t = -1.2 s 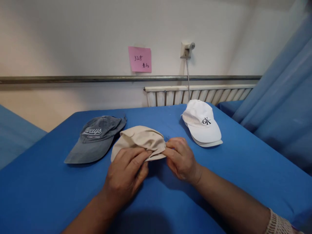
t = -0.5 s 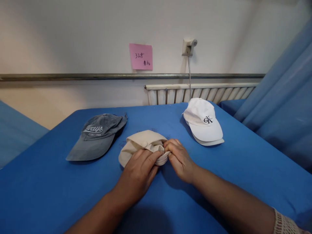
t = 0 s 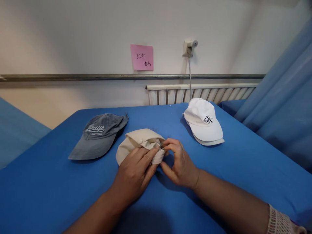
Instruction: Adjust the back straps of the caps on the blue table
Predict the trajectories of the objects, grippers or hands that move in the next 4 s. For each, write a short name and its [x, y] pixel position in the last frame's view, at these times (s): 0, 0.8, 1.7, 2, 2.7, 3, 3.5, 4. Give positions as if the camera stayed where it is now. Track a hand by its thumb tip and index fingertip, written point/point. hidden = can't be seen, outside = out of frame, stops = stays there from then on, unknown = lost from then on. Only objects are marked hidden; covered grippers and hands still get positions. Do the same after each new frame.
left hand: [156, 162]/[160, 147] [153, 160]/[155, 157] [155, 164]/[161, 157] [152, 165]/[161, 158] [155, 161]/[157, 159] [156, 161]/[154, 164] [154, 156]/[151, 163] [153, 156]/[150, 162]
right hand: [164, 162]/[163, 151] [165, 155]/[161, 154] [162, 163]/[161, 162] [161, 161]/[159, 161] [161, 164]/[157, 165] [160, 165]/[158, 167] [160, 162]/[155, 160] [160, 160]/[156, 161]

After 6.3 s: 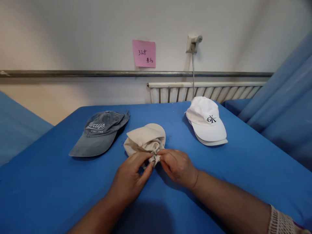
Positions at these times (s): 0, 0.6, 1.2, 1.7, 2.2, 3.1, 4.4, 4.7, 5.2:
right hand: [163, 160]/[159, 163] [162, 162]/[158, 165] [162, 162]/[158, 165] [161, 163]/[158, 166] [163, 159]/[160, 159] [159, 158]/[161, 163] [161, 164]/[160, 167] [161, 166]/[160, 169] [160, 163]/[163, 168]

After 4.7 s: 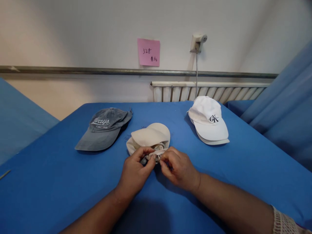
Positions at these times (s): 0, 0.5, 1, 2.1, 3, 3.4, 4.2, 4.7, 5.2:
left hand: [155, 155]/[155, 152] [156, 159]/[158, 152] [154, 156]/[155, 151] [153, 158]/[154, 151] [149, 149]/[150, 155] [153, 151]/[153, 153] [154, 162]/[157, 160] [150, 162]/[154, 167] [150, 161]/[153, 166]
right hand: [163, 162]/[162, 165] [162, 159]/[165, 164] [169, 155]/[173, 159] [166, 158]/[165, 160] [175, 150]/[170, 151] [166, 150]/[164, 148] [162, 159]/[165, 159] [169, 156]/[166, 154] [170, 155]/[168, 152]

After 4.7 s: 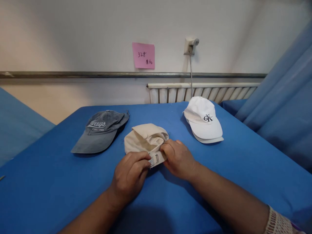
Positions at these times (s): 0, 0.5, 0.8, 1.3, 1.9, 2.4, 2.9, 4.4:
beige baseball cap: [147, 142] [147, 141] [148, 141] [150, 143] [154, 142] [156, 141] [160, 147] [156, 147]
left hand: [146, 162]/[149, 166] [146, 161]/[148, 165] [147, 162]/[150, 166] [153, 166]/[154, 168] [146, 152]/[149, 151] [152, 156]/[153, 152] [153, 153]/[152, 147] [154, 159]/[155, 154]
right hand: [165, 156]/[162, 154] [166, 155]/[164, 152] [172, 152]/[168, 151] [168, 151]/[165, 147] [167, 153]/[163, 150] [165, 147]/[167, 150] [167, 145]/[175, 149] [167, 150]/[165, 151]

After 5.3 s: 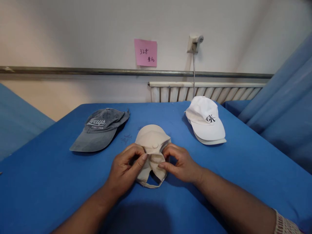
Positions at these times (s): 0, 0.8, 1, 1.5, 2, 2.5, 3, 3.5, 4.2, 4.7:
beige baseball cap: [152, 153] [152, 150] [153, 147] [150, 143] [145, 145] [150, 170] [149, 171] [150, 171] [150, 165] [145, 160]
left hand: [146, 155]/[144, 162] [142, 149]/[142, 153] [142, 149]/[142, 143] [137, 144]/[133, 134] [132, 141]/[133, 141] [125, 141]/[131, 139] [117, 143]/[116, 143] [121, 150]/[119, 153] [125, 156]/[121, 156] [119, 145]/[116, 149]
right hand: [159, 165]/[164, 162] [165, 158]/[163, 156] [166, 155]/[165, 156] [165, 152]/[165, 151] [173, 143]/[171, 142] [170, 148]/[173, 152] [170, 154]/[173, 156] [169, 153]/[170, 155] [169, 153]/[168, 152] [168, 153]/[167, 153]

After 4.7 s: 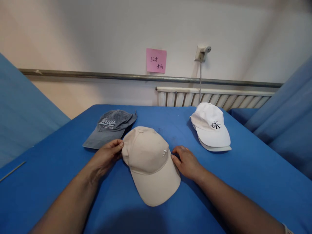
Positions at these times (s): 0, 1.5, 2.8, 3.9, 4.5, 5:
beige baseball cap: [151, 160] [145, 138] [212, 107] [209, 118] [210, 123] [210, 123]
left hand: [128, 144]/[125, 147] [127, 141]/[127, 137] [203, 121]/[197, 120] [202, 132]/[195, 127] [154, 137]/[154, 130] [116, 124]/[106, 121]
right hand: [173, 155]/[172, 155] [170, 151]/[170, 154] [226, 119]/[223, 122] [221, 129]/[220, 125] [207, 136]/[205, 131] [155, 161]/[150, 158]

